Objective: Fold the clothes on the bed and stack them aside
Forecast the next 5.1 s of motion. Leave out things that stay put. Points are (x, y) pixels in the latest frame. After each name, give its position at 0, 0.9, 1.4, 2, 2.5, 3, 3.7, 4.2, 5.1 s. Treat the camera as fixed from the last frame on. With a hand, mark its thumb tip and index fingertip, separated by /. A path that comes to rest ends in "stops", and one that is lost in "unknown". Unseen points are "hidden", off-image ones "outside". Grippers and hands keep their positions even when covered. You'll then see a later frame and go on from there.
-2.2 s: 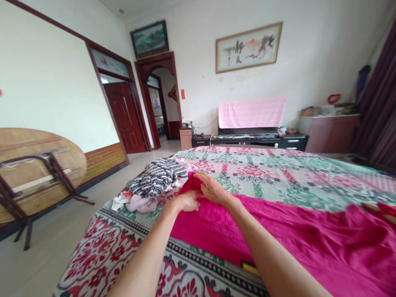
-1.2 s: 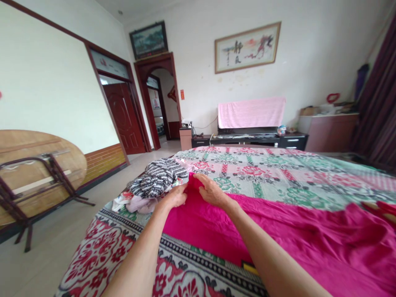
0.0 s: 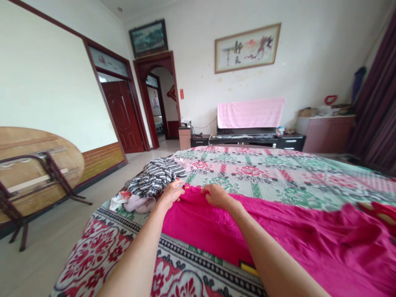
magenta garment with yellow trim: (277, 233) (277, 235) (276, 235) (276, 234) (276, 234) (276, 234) (274, 235) (265, 235) (254, 234)
left hand: (184, 192)/(183, 181) (184, 187)/(189, 182) (186, 187)/(186, 190) (185, 180)/(185, 184) (181, 185)/(178, 192) (180, 194)/(178, 199) (177, 193)/(177, 198) (179, 193)/(177, 199) (274, 219)/(280, 216)
right hand: (209, 195)/(201, 196) (206, 200)/(198, 199) (203, 203)/(192, 202) (202, 203)/(192, 199) (200, 203)/(191, 199) (196, 202)/(189, 198) (221, 188)/(219, 191) unknown

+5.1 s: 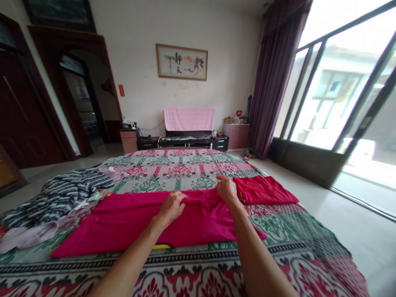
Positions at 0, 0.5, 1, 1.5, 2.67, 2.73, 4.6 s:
magenta garment with yellow trim: (168, 219) (165, 219) (162, 219) stops
left hand: (182, 203)/(187, 199) (195, 200)/(205, 196) (198, 194)/(201, 193) (199, 193)/(200, 192) (194, 200)/(201, 200) (194, 201)/(201, 201) (211, 205)/(207, 195)
right hand: (220, 183)/(216, 177) (223, 189)/(221, 184) (210, 202)/(206, 195) (210, 192)/(207, 191) (223, 190)/(221, 185) (223, 189)/(221, 184) (219, 186)/(221, 178)

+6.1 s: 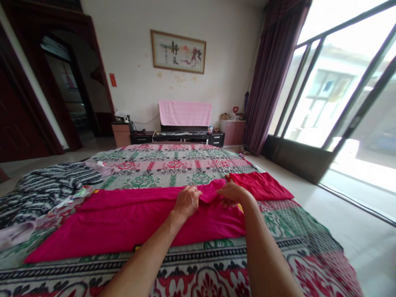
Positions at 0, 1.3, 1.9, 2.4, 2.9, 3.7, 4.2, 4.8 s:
left hand: (197, 195)/(202, 198) (195, 198)/(192, 192) (211, 199)/(205, 189) (211, 194)/(214, 189) (211, 183)/(212, 186) (206, 192)/(205, 191) (207, 198)/(200, 186) (162, 201)/(158, 193)

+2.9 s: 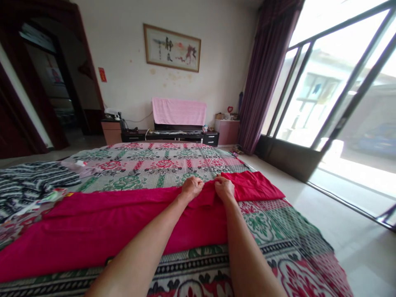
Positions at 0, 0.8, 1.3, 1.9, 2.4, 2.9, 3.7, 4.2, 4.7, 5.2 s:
magenta garment with yellow trim: (133, 221) (132, 222) (135, 221) (141, 220) (146, 219) (158, 217) (158, 217) (151, 219) (154, 220) (175, 218)
left hand: (201, 183)/(202, 186) (196, 193)/(194, 192) (196, 199)/(190, 187) (147, 204)/(143, 195) (148, 204)/(144, 195) (120, 196)/(121, 187) (39, 229)/(35, 234) (33, 229)/(34, 231) (39, 229)/(29, 238) (105, 229)/(108, 234)
right hand: (218, 182)/(214, 179) (213, 179)/(208, 177) (204, 191)/(200, 184) (186, 194)/(186, 189) (201, 191)/(198, 185) (177, 197)/(175, 191) (99, 195)/(95, 190) (83, 198)/(83, 193) (85, 193)/(81, 196) (126, 189)/(126, 190)

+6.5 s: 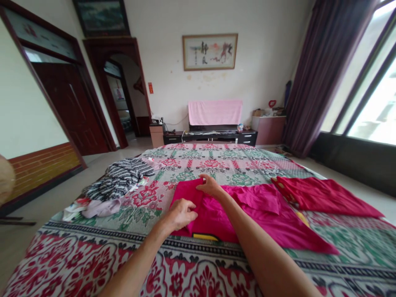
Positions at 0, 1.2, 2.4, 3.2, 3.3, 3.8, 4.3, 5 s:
magenta garment with yellow trim: (238, 213) (237, 212) (226, 213) (224, 212) (224, 212) (224, 212) (213, 205) (216, 207)
left hand: (195, 214)/(195, 214) (176, 220)/(166, 220) (203, 216)/(205, 213) (191, 202)/(188, 204) (188, 205)/(182, 208) (187, 208)/(182, 210) (173, 196)/(176, 193) (210, 231)/(208, 200)
right hand: (198, 188)/(197, 177) (175, 189)/(179, 185) (207, 179)/(210, 185) (211, 188)/(209, 180) (210, 190)/(208, 185) (210, 192)/(209, 182) (205, 183)/(203, 179) (236, 186)/(236, 186)

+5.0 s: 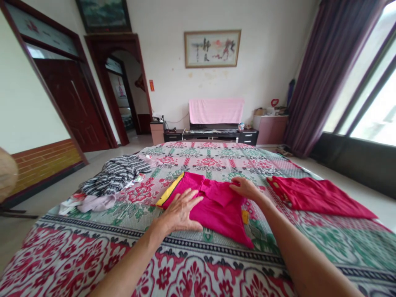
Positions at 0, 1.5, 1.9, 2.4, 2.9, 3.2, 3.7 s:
magenta garment with yellow trim: (209, 205) (189, 192) (184, 196) (185, 195) (196, 197) (197, 200) (198, 202)
left hand: (201, 229)/(201, 198) (182, 186)/(181, 186) (165, 194)/(163, 189) (164, 200)/(162, 204) (176, 182)/(174, 179) (173, 181)/(172, 180) (173, 185)/(175, 181)
right hand: (230, 185)/(231, 185) (203, 160)/(203, 164) (186, 168)/(185, 164) (197, 176)/(198, 178) (217, 189)/(219, 191) (223, 183)/(224, 184) (219, 186)/(214, 184)

